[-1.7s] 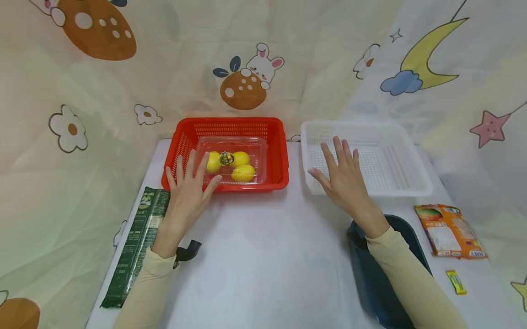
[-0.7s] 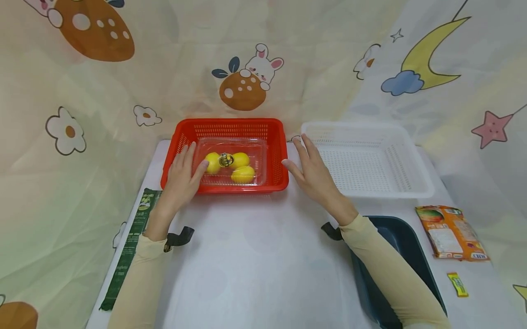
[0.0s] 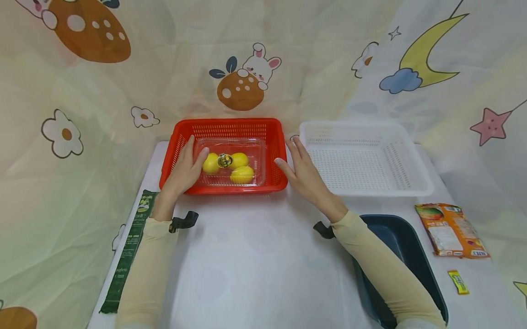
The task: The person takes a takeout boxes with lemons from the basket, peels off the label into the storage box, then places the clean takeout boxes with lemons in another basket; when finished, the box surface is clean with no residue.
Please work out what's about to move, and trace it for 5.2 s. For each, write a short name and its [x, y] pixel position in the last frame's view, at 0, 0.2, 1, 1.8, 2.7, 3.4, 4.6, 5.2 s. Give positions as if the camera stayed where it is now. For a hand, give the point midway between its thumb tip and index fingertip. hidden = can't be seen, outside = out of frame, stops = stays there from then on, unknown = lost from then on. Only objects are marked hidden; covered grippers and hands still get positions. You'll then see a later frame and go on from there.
clear plastic takeout box with lemons: [230, 162] [230, 162] [230, 162] [229, 162] [231, 162] [229, 161] [226, 154] [221, 154]
round black and gold label sticker: [225, 160] [225, 160] [225, 160] [224, 160] [226, 160] [225, 159] [222, 152] [217, 152]
left hand: [201, 143] [201, 141] [200, 145] [205, 153] [202, 153] [199, 149] [195, 132] [188, 128]

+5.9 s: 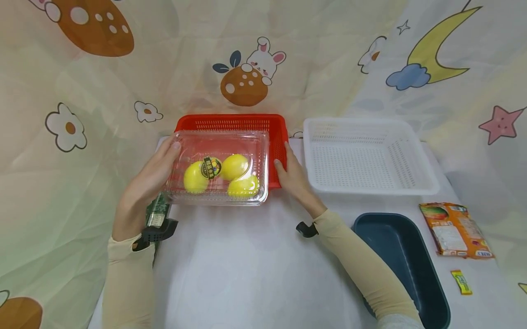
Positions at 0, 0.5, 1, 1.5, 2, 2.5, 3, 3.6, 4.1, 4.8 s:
clear plastic takeout box with lemons: [218, 167] [216, 197] [218, 219] [221, 228] [225, 229] stops
round black and gold label sticker: [211, 167] [208, 200] [212, 223] [216, 232] [220, 233] stops
left hand: [180, 136] [177, 165] [180, 186] [187, 196] [190, 200] [191, 204] stops

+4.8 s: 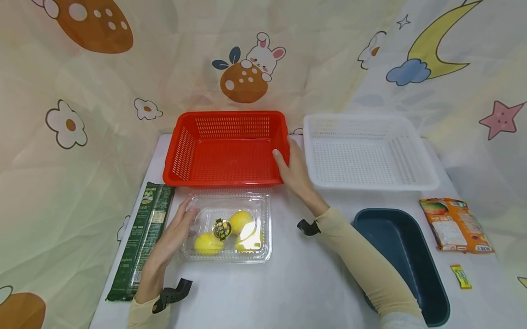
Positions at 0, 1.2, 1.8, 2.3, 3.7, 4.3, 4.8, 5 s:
round black and gold label sticker: [221, 229] [221, 229] [221, 229] [221, 229] [221, 232] [221, 232] [224, 226] [228, 219]
right hand: [283, 143] [234, 198] [223, 220] [222, 226] [221, 236] [221, 234] [224, 225] [229, 217]

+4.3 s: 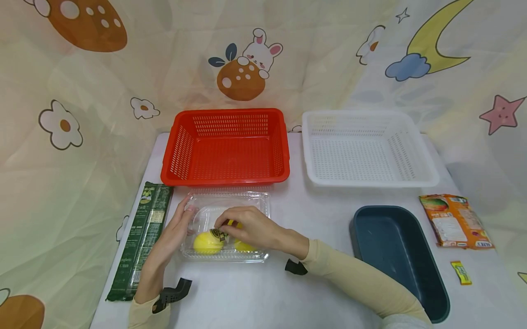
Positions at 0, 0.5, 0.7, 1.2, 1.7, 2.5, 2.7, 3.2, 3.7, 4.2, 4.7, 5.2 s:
round black and gold label sticker: [219, 231] [222, 225] [226, 219] [255, 200] [290, 191] [349, 186] [363, 190] [381, 206] [374, 224] [373, 228] [371, 232] [372, 233]
right hand: [219, 233] [222, 224] [228, 216] [257, 197] [295, 185] [359, 183] [373, 187] [391, 204] [382, 220] [380, 224] [378, 228] [378, 228]

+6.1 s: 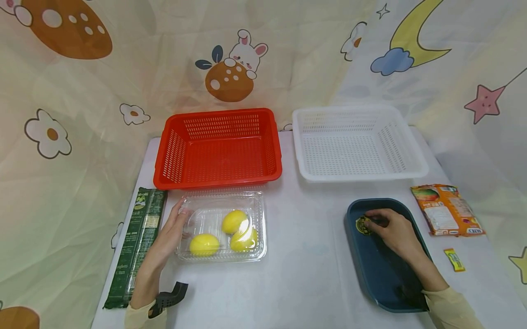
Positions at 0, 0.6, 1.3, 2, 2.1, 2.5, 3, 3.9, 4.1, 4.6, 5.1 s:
right hand: [370, 220] [370, 217] [378, 194] [408, 147] [410, 142] [413, 132] [418, 129] [413, 137] stops

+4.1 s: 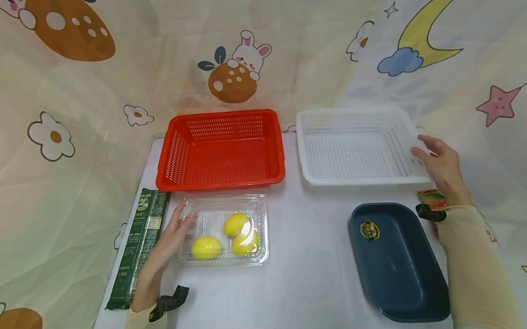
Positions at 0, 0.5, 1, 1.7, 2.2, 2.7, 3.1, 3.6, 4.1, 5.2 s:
clear plastic takeout box with lemons: [223, 229] [225, 229] [227, 231] [230, 232] [234, 234] [242, 235] [249, 236] [263, 231] [284, 217] [342, 163]
left hand: [190, 207] [191, 207] [193, 207] [196, 207] [202, 208] [209, 208] [218, 205] [230, 194] [250, 174] [303, 124]

